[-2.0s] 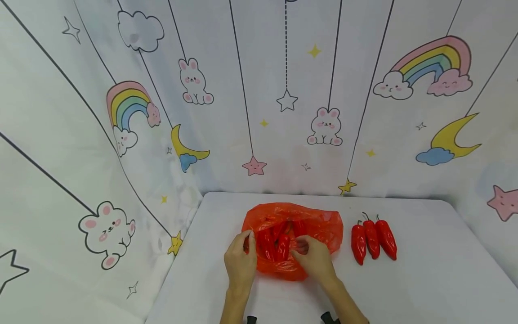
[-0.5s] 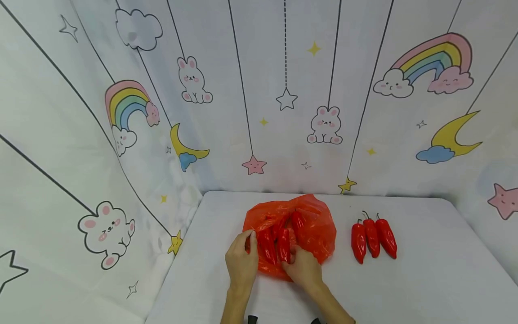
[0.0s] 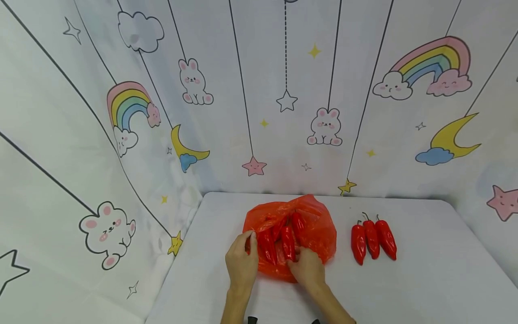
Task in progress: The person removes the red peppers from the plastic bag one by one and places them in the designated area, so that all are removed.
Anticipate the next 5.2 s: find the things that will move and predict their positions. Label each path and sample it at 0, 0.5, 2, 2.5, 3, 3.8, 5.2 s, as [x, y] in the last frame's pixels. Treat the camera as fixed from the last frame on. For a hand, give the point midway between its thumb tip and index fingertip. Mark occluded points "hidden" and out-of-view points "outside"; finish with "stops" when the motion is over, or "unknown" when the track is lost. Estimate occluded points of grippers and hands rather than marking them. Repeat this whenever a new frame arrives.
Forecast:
red pepper: [288, 242] [290, 241] [306, 236] [318, 231] [332, 226] [345, 230] [352, 241]
right hand: [292, 258] [298, 258] [317, 254] [326, 248] [337, 244] [351, 248] [361, 260]

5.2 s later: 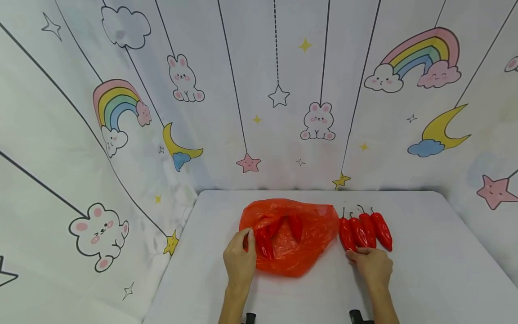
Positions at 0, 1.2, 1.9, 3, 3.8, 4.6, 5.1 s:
right hand: [355, 253] [361, 256] [347, 240] [288, 240] [271, 253] [272, 257] [274, 257]

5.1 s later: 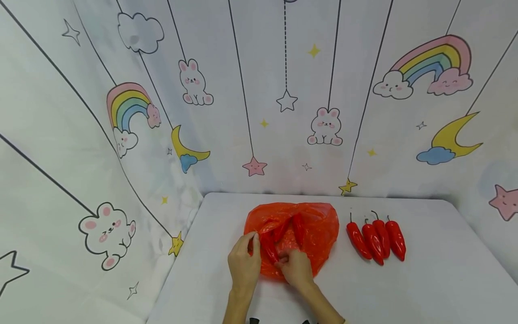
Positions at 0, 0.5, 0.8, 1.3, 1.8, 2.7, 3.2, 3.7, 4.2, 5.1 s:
red pepper: [270, 248] [270, 247] [272, 246] [278, 243] [284, 241] [296, 240] [305, 241] [322, 242] [343, 240] [376, 248]
right hand: [278, 262] [282, 256] [286, 253] [293, 252] [299, 252] [315, 257] [324, 259] [340, 258] [362, 261] [397, 272]

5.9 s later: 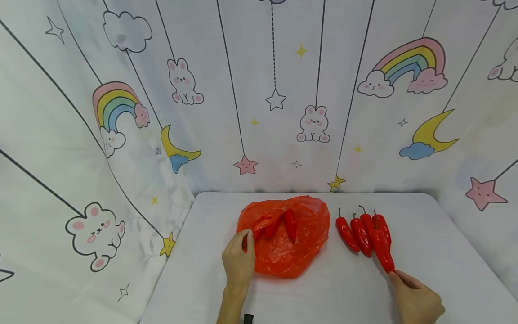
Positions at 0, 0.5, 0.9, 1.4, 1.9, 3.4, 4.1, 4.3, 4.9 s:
red pepper: [381, 249] [385, 253] [387, 255] stops
right hand: [400, 274] [404, 278] [405, 280] [405, 280] [406, 270] [306, 234] [292, 239] [294, 237] [299, 234]

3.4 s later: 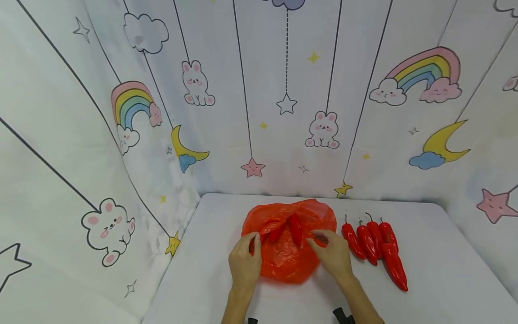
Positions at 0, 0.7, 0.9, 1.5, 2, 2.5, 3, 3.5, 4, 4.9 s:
red pepper: [295, 229] [295, 229] [296, 229] [298, 228] [301, 227] [307, 227] [311, 227] [316, 232] [319, 238] [328, 247]
right hand: [312, 238] [298, 243] [300, 241] [305, 238] [311, 236] [319, 235] [323, 237] [328, 242] [331, 248] [340, 260]

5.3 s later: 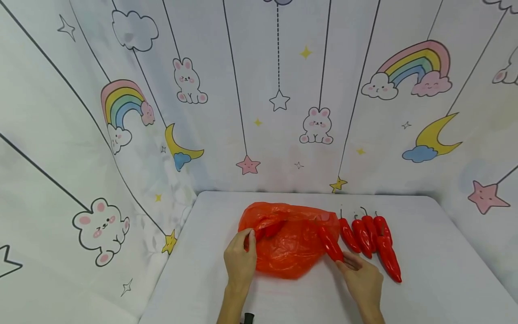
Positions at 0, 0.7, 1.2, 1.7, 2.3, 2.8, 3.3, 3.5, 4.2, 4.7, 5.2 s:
red pepper: [330, 244] [348, 248] [356, 250] [366, 253] [377, 258] [381, 261] stops
left hand: [255, 233] [256, 233] [256, 233] [257, 234] [258, 234] [255, 233] [254, 230] [253, 229] [251, 224] stops
right hand: [344, 258] [361, 264] [371, 267] [379, 272] [391, 277] [392, 283] [393, 287] [394, 287] [373, 252] [328, 236] [294, 233]

